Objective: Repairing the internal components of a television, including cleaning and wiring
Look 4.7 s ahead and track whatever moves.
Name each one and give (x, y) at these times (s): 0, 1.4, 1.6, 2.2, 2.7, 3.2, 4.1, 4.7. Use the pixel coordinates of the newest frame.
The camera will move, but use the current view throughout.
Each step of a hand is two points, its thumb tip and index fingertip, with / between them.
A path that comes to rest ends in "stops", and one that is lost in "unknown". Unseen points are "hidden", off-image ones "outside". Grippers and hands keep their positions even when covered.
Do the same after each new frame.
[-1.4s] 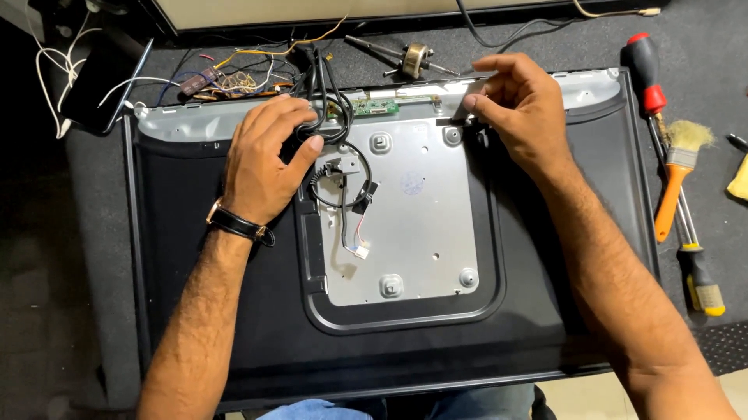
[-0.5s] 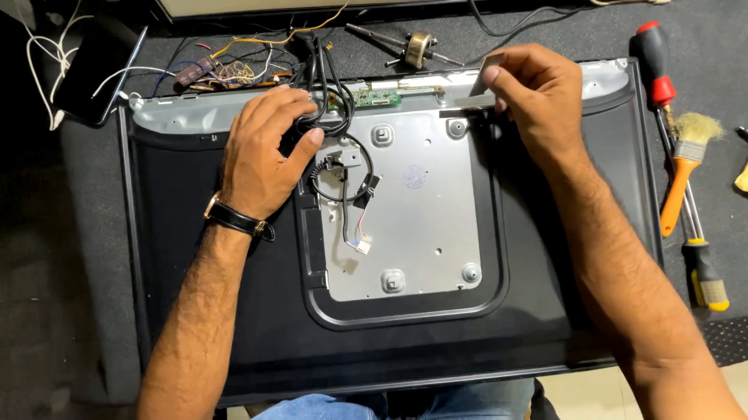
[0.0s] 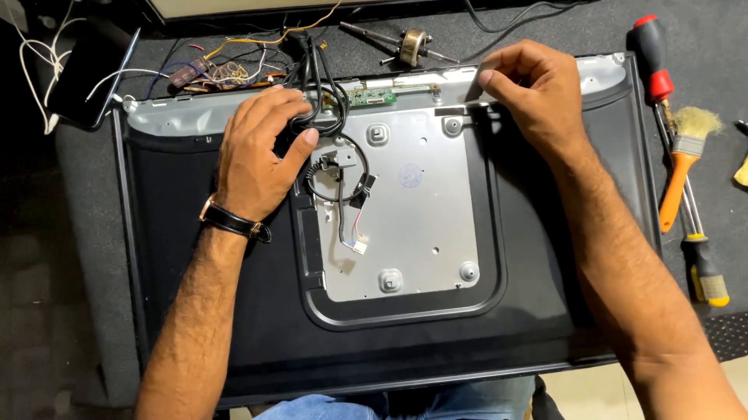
small thin metal blade: (476, 85) (448, 93) (446, 94) (450, 91) (446, 92) (444, 94) (475, 57) (475, 62)
left hand: (312, 130)/(309, 109) (313, 131)/(308, 110) (313, 131)/(308, 110) (314, 130)/(309, 108) (314, 131)/(308, 109) (313, 130)/(309, 109) (365, 111)/(364, 98) (442, 124)/(440, 119)
right hand: (480, 74)/(481, 74) (454, 79)/(457, 82) (450, 81)/(453, 82) (456, 75)/(458, 76) (450, 80)/(455, 79) (446, 82)/(450, 81) (484, 48)/(486, 48) (487, 52)/(485, 54)

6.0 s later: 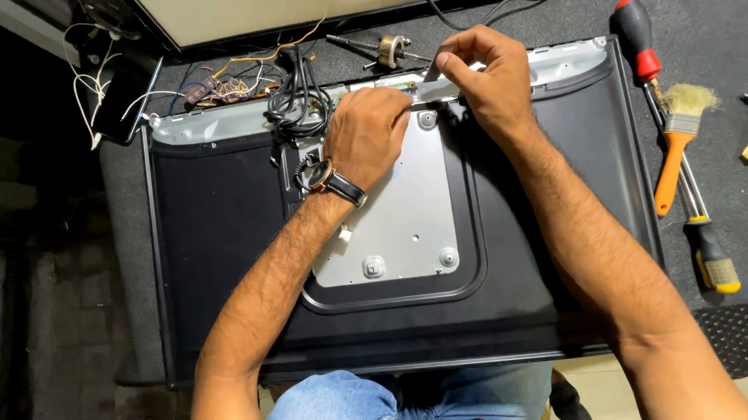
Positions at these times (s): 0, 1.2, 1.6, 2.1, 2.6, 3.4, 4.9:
small thin metal blade: (432, 69) (437, 60) (438, 59) (436, 60) (437, 60) (438, 61) (397, 88)
left hand: (409, 116)/(412, 106) (408, 115)/(415, 91) (402, 111)/(413, 92) (404, 90)/(403, 96) (411, 117)/(405, 124) (416, 116)/(400, 110) (295, 143)/(296, 104)
right hand: (440, 56)/(440, 59) (446, 50)/(446, 53) (446, 49)/(447, 52) (445, 49)/(446, 52) (445, 48)/(446, 54) (444, 50)/(447, 53) (396, 77)/(403, 78)

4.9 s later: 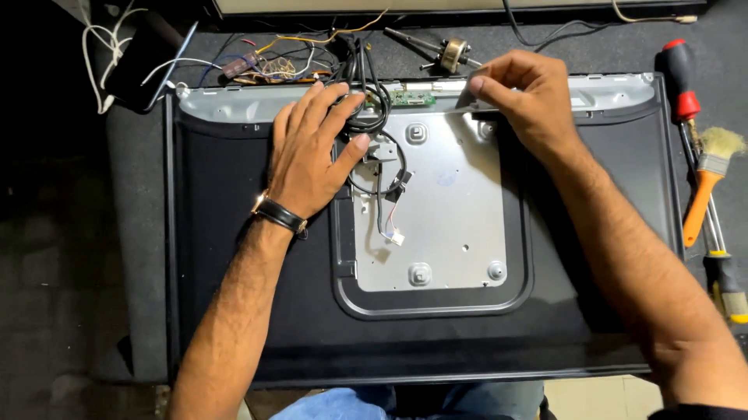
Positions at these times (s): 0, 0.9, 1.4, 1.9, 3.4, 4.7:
small thin metal blade: (466, 94) (469, 105) stops
right hand: (468, 84)/(475, 86) (473, 91)/(482, 96) (473, 92)/(481, 97) (471, 93)/(477, 97) (464, 108)/(468, 106) (469, 99)/(479, 103)

